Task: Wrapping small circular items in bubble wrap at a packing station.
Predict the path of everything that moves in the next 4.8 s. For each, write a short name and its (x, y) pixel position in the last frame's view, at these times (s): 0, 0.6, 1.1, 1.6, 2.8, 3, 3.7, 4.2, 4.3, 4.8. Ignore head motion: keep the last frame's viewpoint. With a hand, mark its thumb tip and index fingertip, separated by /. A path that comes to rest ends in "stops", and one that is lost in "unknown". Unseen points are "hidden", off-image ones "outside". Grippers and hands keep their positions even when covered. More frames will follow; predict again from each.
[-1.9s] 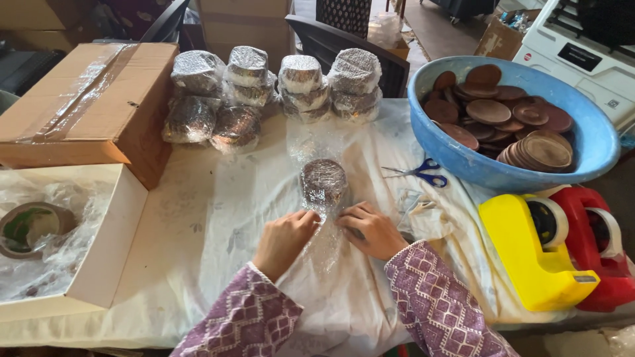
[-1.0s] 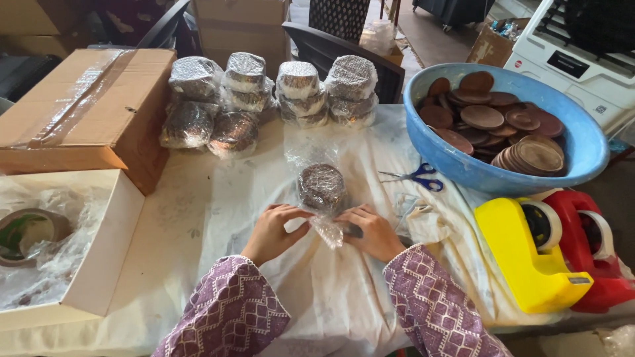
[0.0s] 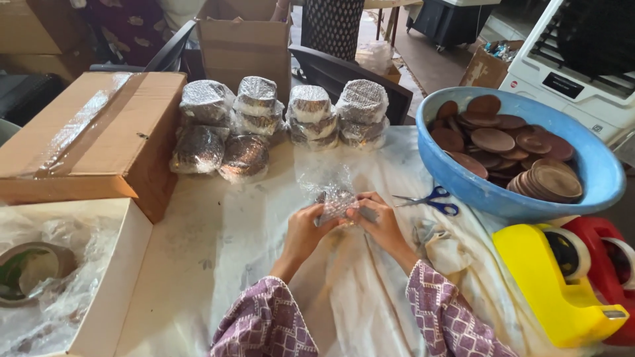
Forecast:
stack of brown discs in bubble wrap: (335, 203) (335, 210) (334, 210) (336, 210) (334, 225) (334, 228) (334, 221) (332, 230) (330, 229) (336, 229)
left hand: (339, 224)/(329, 215) (333, 214)/(334, 194) (333, 209)/(327, 186) (330, 207)/(323, 196) (330, 217)/(292, 206) (328, 222)/(294, 210) (354, 240)/(342, 220) (363, 248)/(337, 221) (363, 250)/(336, 223) (372, 250)/(349, 217)
right hand: (349, 215)/(353, 209) (347, 215)/(351, 200) (347, 212)/(349, 207) (349, 205)/(352, 200) (347, 219)/(356, 205) (346, 221)/(355, 203) (348, 220)/(357, 203) (365, 215)/(371, 201) (407, 219)/(408, 204) (618, 263)/(620, 262)

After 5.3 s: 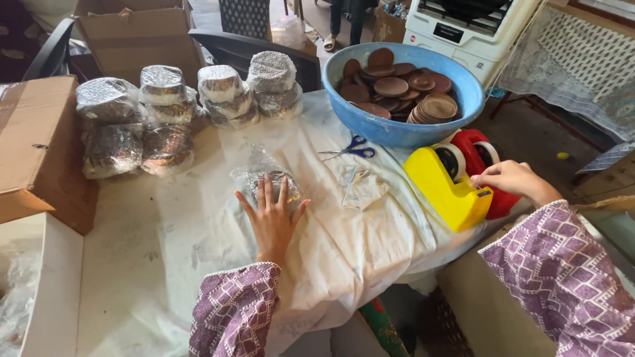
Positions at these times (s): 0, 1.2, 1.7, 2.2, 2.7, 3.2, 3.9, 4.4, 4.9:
left hand: (308, 200)/(283, 177) (301, 201)/(279, 176) (294, 196)/(272, 180) (297, 195)/(276, 176) (279, 191)/(270, 178) (274, 193)/(267, 180) (284, 194)/(236, 174) (287, 195)/(239, 173) (287, 194)/(241, 171)
right hand: (473, 179)/(479, 181) (489, 209)/(489, 212) (491, 206)/(495, 208) (493, 207)/(497, 203) (491, 227)/(499, 224) (294, 209)/(297, 206) (279, 179)/(279, 178) (278, 184)/(280, 180) (277, 184)/(278, 177)

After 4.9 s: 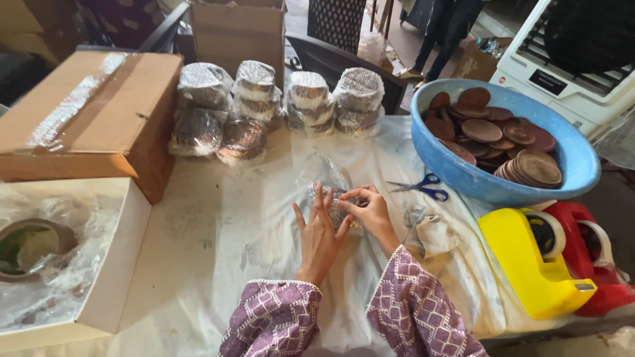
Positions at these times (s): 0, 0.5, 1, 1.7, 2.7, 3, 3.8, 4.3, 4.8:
left hand: (352, 219)/(315, 186) (353, 219)/(316, 187) (348, 219)/(324, 187) (349, 219)/(324, 186) (346, 222)/(328, 190) (348, 219)/(332, 192) (353, 217)/(313, 183) (355, 217)/(326, 187) (319, 205)/(295, 188)
right hand: (341, 205)/(344, 198) (338, 207)/(357, 184) (339, 203)/(344, 198) (344, 204)/(337, 193) (342, 211)/(335, 191) (348, 201)/(340, 189) (338, 190)/(346, 173) (343, 182)/(348, 177) (370, 203)/(371, 197)

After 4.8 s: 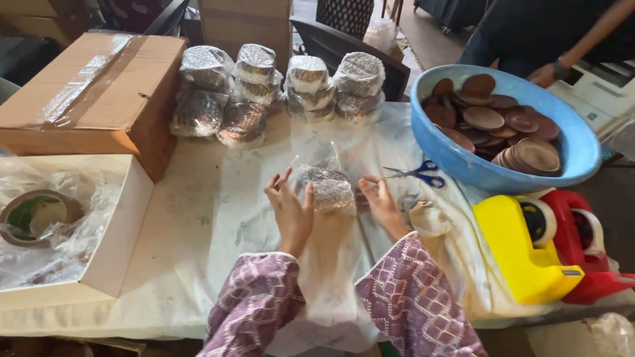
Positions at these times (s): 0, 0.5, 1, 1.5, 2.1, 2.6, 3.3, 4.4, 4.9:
stack of brown discs in bubble wrap: (326, 189) (322, 198) (324, 189) (319, 178) (323, 165) (322, 164) (324, 164) (319, 163) (322, 170)
left hand: (309, 184)/(287, 167) (321, 159)/(304, 155) (324, 217)/(310, 167) (300, 193)/(314, 157) (324, 183)/(304, 162) (317, 170)/(296, 160) (323, 195)/(309, 170) (348, 204)/(341, 167) (363, 240)/(353, 197)
right hand: (363, 184)/(365, 179) (327, 216)/(327, 207) (360, 167)/(357, 168) (335, 165)/(340, 166) (336, 185)/(343, 156) (345, 174)/(352, 171) (348, 179)/(352, 170) (351, 188)/(352, 173) (356, 187)/(357, 181)

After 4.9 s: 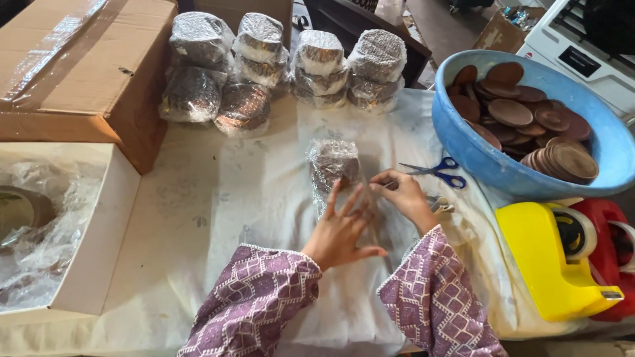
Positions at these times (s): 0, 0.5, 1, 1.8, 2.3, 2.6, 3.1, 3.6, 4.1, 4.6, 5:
left hand: (384, 255)/(372, 204) (396, 295)/(397, 282) (377, 301)/(353, 242) (357, 253)/(344, 250) (350, 246)/(348, 244) (361, 248)/(350, 241) (350, 241)/(343, 235) (346, 237)/(335, 217) (337, 232)/(323, 207) stops
right hand: (371, 189)/(373, 181) (381, 189)/(386, 185) (368, 213)/(374, 208) (382, 209)/(375, 198) (380, 214)/(368, 208) (378, 214)/(369, 206) (373, 212)/(369, 197) (369, 202)/(369, 194) (366, 200)/(368, 193) (362, 201)/(365, 193) (359, 196)/(370, 191)

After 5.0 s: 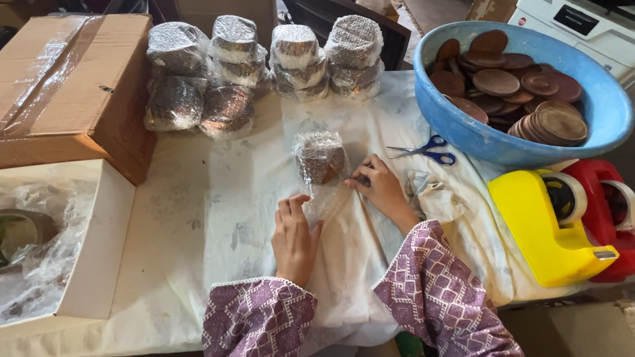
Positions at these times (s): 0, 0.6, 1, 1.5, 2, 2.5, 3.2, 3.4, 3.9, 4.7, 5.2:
left hand: (320, 224)/(305, 199) (321, 220)/(299, 198) (314, 217)/(301, 199) (318, 209)/(299, 198) (306, 202)/(300, 194) (317, 213)/(312, 202) (300, 209)/(314, 192) (320, 212)/(320, 180) (330, 201)/(337, 173) (321, 191)/(319, 180) (320, 172)/(315, 162)
right hand: (346, 185)/(356, 179) (334, 220)/(330, 211) (335, 222)/(329, 213) (322, 243)/(326, 212) (326, 229)/(328, 220) (322, 242)/(325, 216) (331, 211)/(330, 204) (329, 213)/(328, 204) (328, 204)/(324, 195) (340, 192)/(342, 184) (315, 194)/(325, 141)

